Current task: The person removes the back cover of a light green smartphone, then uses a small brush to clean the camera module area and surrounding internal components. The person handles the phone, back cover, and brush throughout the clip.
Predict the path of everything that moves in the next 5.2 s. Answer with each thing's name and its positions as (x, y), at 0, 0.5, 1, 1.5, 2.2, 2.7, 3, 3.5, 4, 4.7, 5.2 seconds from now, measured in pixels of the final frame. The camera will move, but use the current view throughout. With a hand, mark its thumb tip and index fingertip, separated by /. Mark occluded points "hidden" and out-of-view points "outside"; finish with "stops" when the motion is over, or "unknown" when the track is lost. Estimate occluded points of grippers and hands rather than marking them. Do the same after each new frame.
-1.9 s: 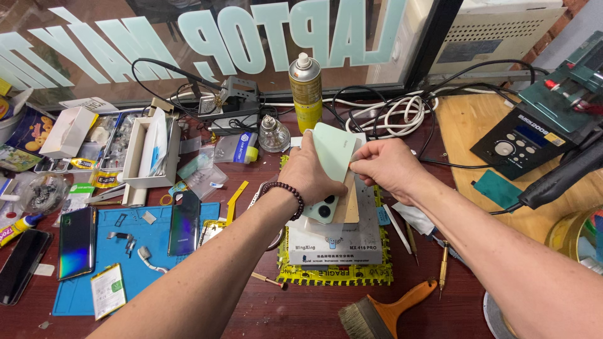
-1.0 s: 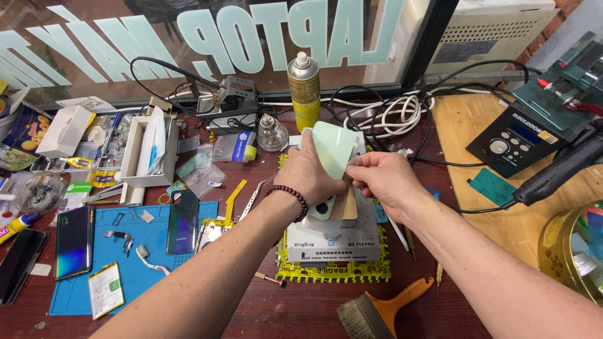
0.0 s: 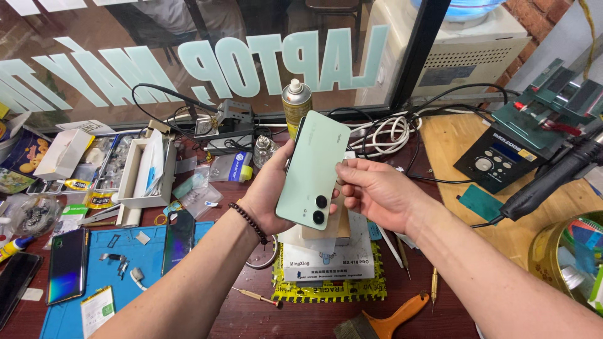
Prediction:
smartphone body: (312, 170) (293, 168) (273, 157) (301, 162) (311, 164) (313, 167) (310, 171) (309, 172) (309, 172) (293, 159) (284, 167)
light green phone back cover: (314, 170) (303, 161) (297, 156) (322, 145) (333, 155) (335, 159) (335, 161) (333, 161) (336, 160) (310, 150) (294, 149)
small orange pry tool: (349, 177) (330, 163) (399, 220) (381, 258) stops
left hand: (294, 138)/(333, 155) (292, 150)/(317, 159) (283, 148)/(308, 152) (317, 149)/(320, 153) (325, 145)/(330, 148) (327, 157)/(331, 155) (329, 168)/(334, 161) (329, 168)/(328, 160) (326, 168)/(328, 160) (311, 158)/(331, 148) (308, 160)/(324, 142)
right hand: (342, 168)/(339, 171) (336, 158)/(337, 160) (400, 221)/(401, 219) (307, 198)/(323, 158) (339, 188)/(329, 171) (347, 188)/(334, 178) (346, 189)/(332, 178) (344, 188)/(330, 178) (347, 187)/(332, 180) (321, 207)/(332, 158) (313, 196)/(341, 135)

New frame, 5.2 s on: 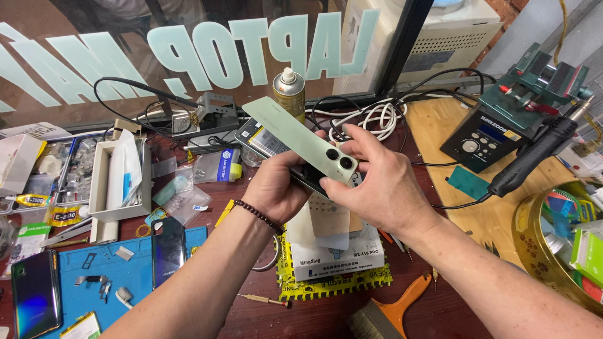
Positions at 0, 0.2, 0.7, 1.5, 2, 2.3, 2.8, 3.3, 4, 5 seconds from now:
small clear squeeze bottle: hidden hidden hidden (381, 167) (377, 164) (380, 148) (363, 148) (350, 141) (421, 130) hidden
left hand: (310, 149)/(321, 131) (308, 155)/(319, 134) (313, 154)/(323, 144) (323, 164)/(297, 144) (312, 163)/(290, 150) (310, 165)/(281, 151) (310, 161)/(293, 150) (311, 160)/(287, 150) (310, 163)/(287, 148) (315, 166)/(288, 151)
right hand: (325, 183)/(343, 123) (327, 181)/(344, 126) (336, 174)/(342, 138) (403, 180)/(411, 159) (367, 172)/(376, 157) (376, 163)/(374, 136) (363, 164)/(354, 127) (350, 158)/(336, 120) (430, 134)/(408, 134) (343, 173)/(332, 158)

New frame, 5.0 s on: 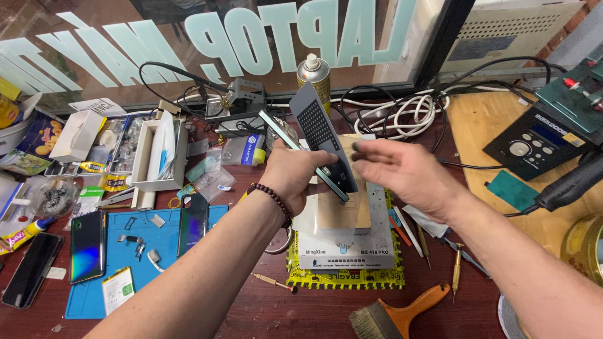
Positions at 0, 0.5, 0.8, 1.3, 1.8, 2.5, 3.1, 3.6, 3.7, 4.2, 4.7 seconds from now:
left hand: (334, 160)/(309, 142) (337, 160)/(314, 138) (336, 156)/(316, 139) (333, 163)/(325, 142) (330, 165)/(331, 147) (325, 166)/(329, 152) (321, 166)/(327, 152) (320, 166)/(325, 154) (320, 166)/(326, 153) (317, 167)/(325, 151) (315, 169)/(331, 153)
right hand: (363, 170)/(354, 153) (354, 187)/(336, 176) (354, 185)/(340, 177) (353, 185)/(339, 178) (351, 183)/(335, 174) (352, 179)/(335, 171) (354, 176)/(339, 174) (354, 175)/(339, 174) (354, 175)/(339, 174) (354, 174)/(340, 171) (356, 169)/(339, 168)

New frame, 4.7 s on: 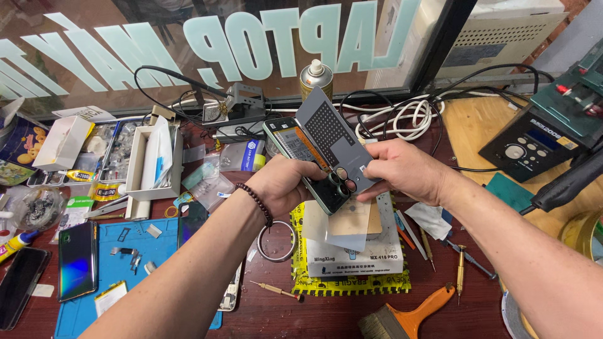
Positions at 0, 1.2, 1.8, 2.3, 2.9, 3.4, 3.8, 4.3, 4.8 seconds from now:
smartphone body: (308, 165) (308, 163) (309, 160) (311, 154) (310, 156) (307, 164) (324, 166) (337, 183) (324, 190)
light green phone back cover: (336, 142) (341, 132) (346, 127) (354, 118) (478, 103) (447, 153) (421, 147) (434, 143) (338, 143)
left hand: (322, 174)/(336, 158) (320, 164)/(334, 152) (318, 161)/(330, 146) (317, 145)/(330, 142) (264, 108)/(322, 122) (278, 136)/(304, 137) (294, 168)/(304, 164) (312, 191)/(312, 188) (273, 164)/(286, 170)
right hand: (362, 173)/(344, 173) (375, 155)/(353, 156) (383, 146)/(359, 146) (393, 135)/(371, 134) (504, 141)/(487, 137) (479, 186)/(460, 180) (454, 176)/(441, 170) (461, 176)/(449, 171) (369, 180)/(359, 179)

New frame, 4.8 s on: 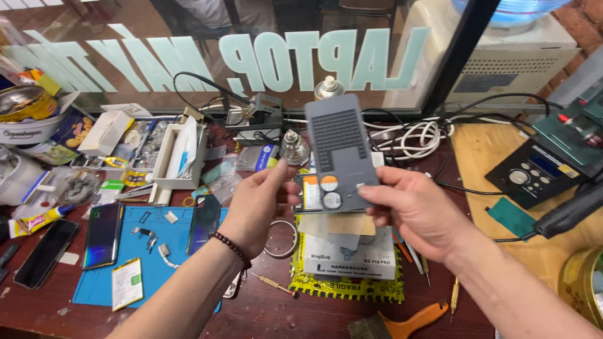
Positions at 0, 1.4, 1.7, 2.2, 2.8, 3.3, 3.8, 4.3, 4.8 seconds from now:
smartphone body: (316, 193) (316, 193) (316, 193) (316, 193) (316, 193) (355, 198) stops
light green phone back cover: (341, 153) (187, 216) (219, 211) (245, 192) (231, 190) stops
slim bronze screwdriver: (425, 266) (425, 266) (425, 266) (425, 266) (425, 266) (427, 271) (443, 238) (449, 237) (437, 267)
left hand: (283, 168)/(294, 176) (175, 220)/(183, 219) (215, 219)/(215, 217) (249, 201)/(250, 201) (291, 189)/(284, 170) (350, 229)/(342, 180) (348, 224)/(338, 171) (347, 224)/(343, 179) (347, 227)/(344, 187)
right hand: (366, 190)/(358, 189) (248, 223)/(251, 223) (241, 220)/(245, 219) (345, 180)/(341, 175) (450, 189)/(448, 200) (428, 257)/(437, 260) (443, 239)/(438, 239) (445, 237)/(447, 240) (460, 290)/(475, 302)

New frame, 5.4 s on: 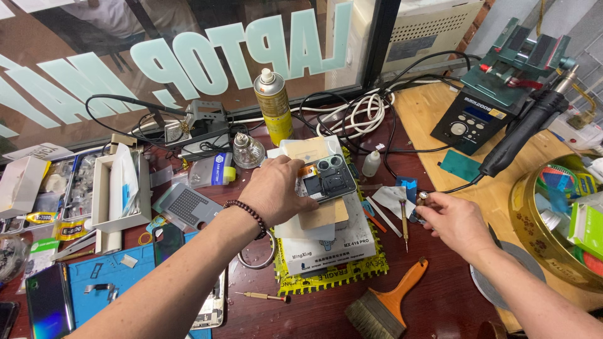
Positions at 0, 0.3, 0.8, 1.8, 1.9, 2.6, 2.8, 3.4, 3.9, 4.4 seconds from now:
gold precision screwdriver: (423, 200) (406, 162) (333, 136) (311, 146) (311, 146) (312, 148) (312, 148) (315, 147) stops
left hand: (315, 207)/(299, 175) (316, 208)/(301, 168) (302, 211)/(281, 164) (312, 212)/(295, 174) (311, 209)/(295, 175) (272, 161)/(267, 153) (280, 162)/(280, 159) (309, 162)/(312, 156) (313, 162)/(317, 156) (314, 165)/(318, 159)
right hand: (420, 210)/(419, 207) (407, 160)/(416, 140) (335, 136)/(334, 121) (315, 136)/(323, 132) (315, 134)/(321, 133) (317, 140)/(319, 134) (318, 136)/(316, 134) (325, 131)/(308, 129) (321, 136)/(311, 133) (325, 135)/(315, 129)

